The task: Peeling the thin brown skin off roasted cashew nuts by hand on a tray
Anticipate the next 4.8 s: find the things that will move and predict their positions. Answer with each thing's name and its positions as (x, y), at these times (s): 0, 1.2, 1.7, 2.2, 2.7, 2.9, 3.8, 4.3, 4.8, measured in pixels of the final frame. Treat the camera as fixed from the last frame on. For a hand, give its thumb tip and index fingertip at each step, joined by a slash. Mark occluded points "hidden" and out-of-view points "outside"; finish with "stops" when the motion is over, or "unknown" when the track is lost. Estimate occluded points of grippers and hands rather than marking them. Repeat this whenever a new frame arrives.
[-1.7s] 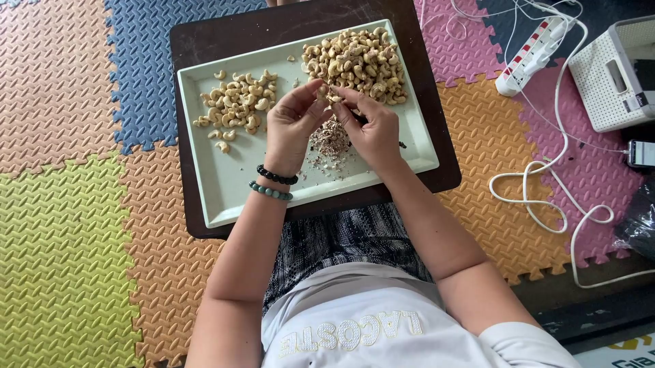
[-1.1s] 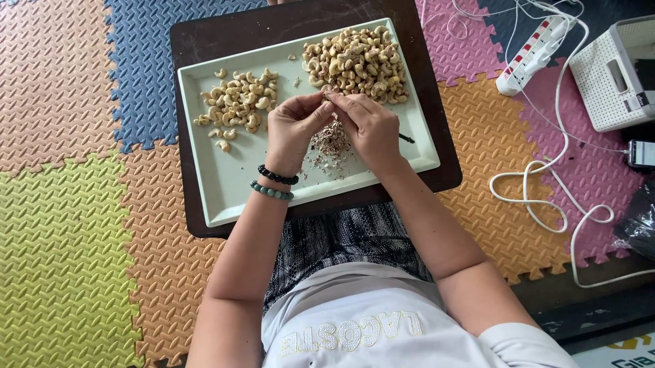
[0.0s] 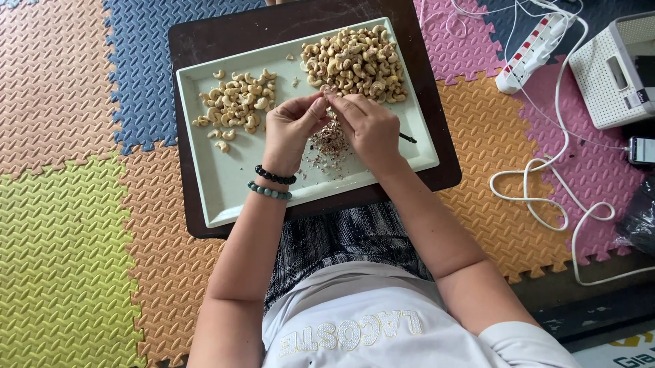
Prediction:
cashew nut: (325, 93) (325, 96) (327, 100) (309, 95) (280, 74) (311, 85) hidden hidden hidden
left hand: (321, 101)/(321, 94) (314, 97)/(322, 89) (318, 100)/(324, 92) (295, 88)/(308, 93) (278, 86)/(278, 63) (301, 89)/(310, 82) (277, 82)/(268, 68) (311, 92)/(311, 79) (328, 105)/(325, 97)
right hand: (337, 109)/(331, 97) (335, 105)/(331, 94) (339, 101)/(334, 92) (358, 91)/(355, 77) (349, 92)/(345, 73) (336, 104)/(331, 88) (353, 87)/(357, 56) (342, 95)/(347, 66) (345, 101)/(349, 76)

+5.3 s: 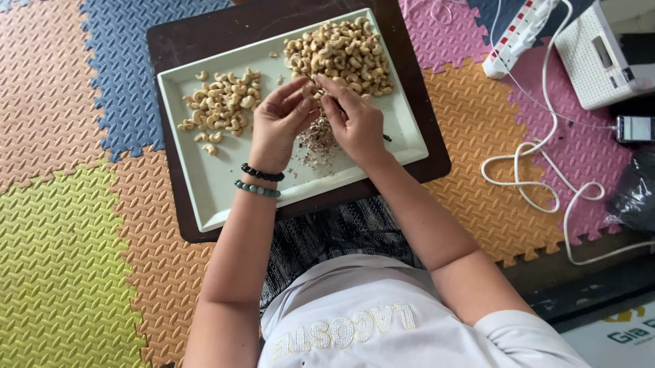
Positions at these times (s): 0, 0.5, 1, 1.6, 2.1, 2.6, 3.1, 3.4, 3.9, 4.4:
left hand: (310, 100)/(303, 78) (309, 102)/(304, 78) (311, 102)/(306, 83) (305, 97)/(305, 88) (311, 101)/(304, 79) (313, 106)/(308, 85) (313, 105)/(311, 88) stops
right hand: (324, 99)/(318, 79) (320, 102)/(319, 90) (318, 102)/(315, 97) (324, 96)/(315, 90) (321, 102)/(320, 93) (320, 107)/(318, 100) (324, 105)/(320, 93) (324, 104)/(317, 94) (320, 105)/(316, 90) (324, 103)/(312, 90)

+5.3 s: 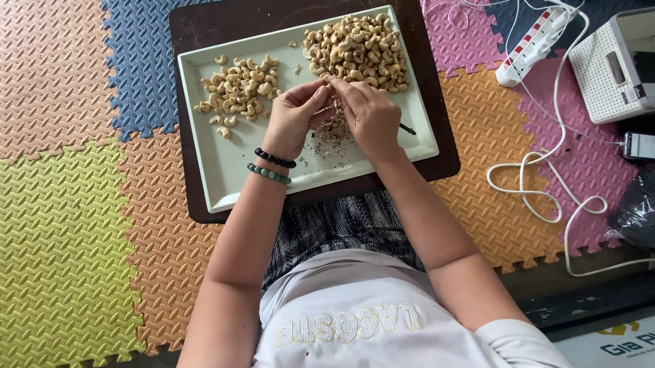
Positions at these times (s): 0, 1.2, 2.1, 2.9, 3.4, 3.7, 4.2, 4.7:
left hand: (324, 89)/(325, 80) (299, 80)/(297, 72) (324, 84)/(328, 71) (321, 83)/(329, 87) (260, 70)/(241, 63) (321, 92)/(331, 80) (323, 94)/(326, 86) (330, 93)/(333, 82)
right hand: (341, 92)/(334, 80) (364, 76)/(369, 52) (347, 90)/(345, 72) (344, 92)/(339, 78) (367, 87)/(369, 57) (360, 95)/(360, 64) (357, 98)/(356, 63) (354, 99)/(354, 64)

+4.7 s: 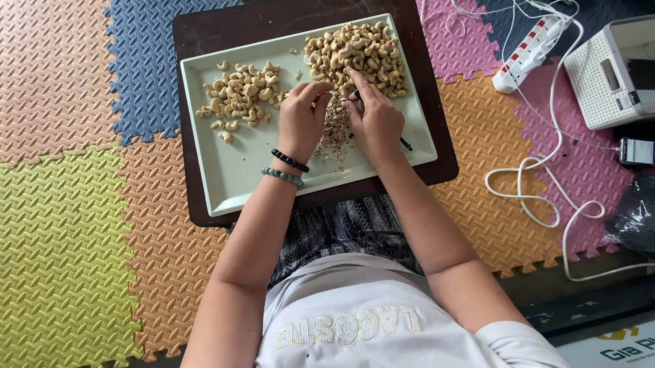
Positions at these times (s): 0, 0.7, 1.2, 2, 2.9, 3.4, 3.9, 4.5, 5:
right hand: (353, 103)/(353, 68) (341, 96)/(338, 81) (339, 100)/(335, 88) (342, 95)/(336, 85) (351, 91)/(362, 60) (343, 96)/(339, 81) (341, 96)/(337, 85) stops

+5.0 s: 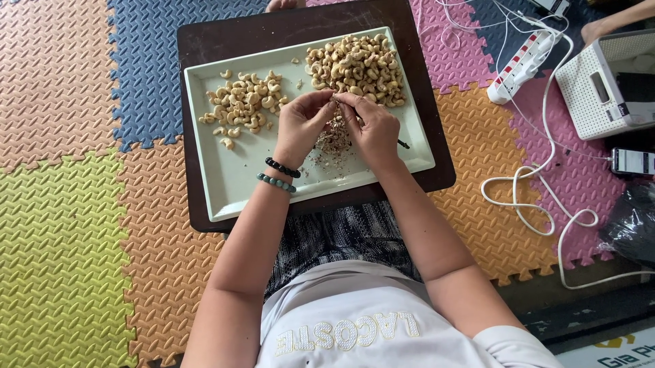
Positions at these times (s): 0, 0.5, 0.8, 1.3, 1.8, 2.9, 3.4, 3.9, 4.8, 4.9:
small black peeling knife: (372, 126) (372, 123) (369, 124) (370, 125) (369, 125) (368, 123) (368, 123) (382, 111) (365, 122) (364, 123)
right hand: (343, 103)/(338, 98) (349, 102)/(345, 92) (343, 104)/(341, 96) (343, 104)/(338, 98) (342, 104)/(337, 96) (343, 101)/(339, 94) (342, 102)/(339, 90) (352, 82)/(350, 64) (340, 100)/(335, 89) (340, 100)/(335, 89)

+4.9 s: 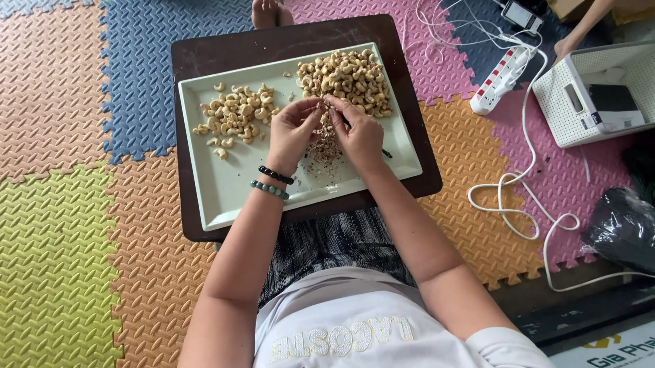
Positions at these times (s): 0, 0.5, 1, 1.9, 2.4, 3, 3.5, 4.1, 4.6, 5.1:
small black peeling knife: (356, 132) (357, 131) (356, 133) (361, 131) (359, 133) (358, 133) (364, 126) stops
left hand: (320, 110)/(317, 100) (321, 110)/(318, 100) (320, 108)/(318, 102) (323, 110)/(318, 102) (324, 113)/(321, 106) (320, 110)/(320, 104) (325, 118)/(324, 106) (322, 118)/(324, 112) (323, 116)/(327, 112) (318, 113)/(322, 106)
right hand: (333, 110)/(328, 100) (333, 110)/(328, 100) (328, 114)/(322, 106) (332, 112)/(329, 102) (332, 112)/(327, 105) (330, 111)/(327, 100) (331, 112)/(339, 85) (332, 117)/(339, 89) (333, 117)/(340, 92) (336, 107)/(346, 78)

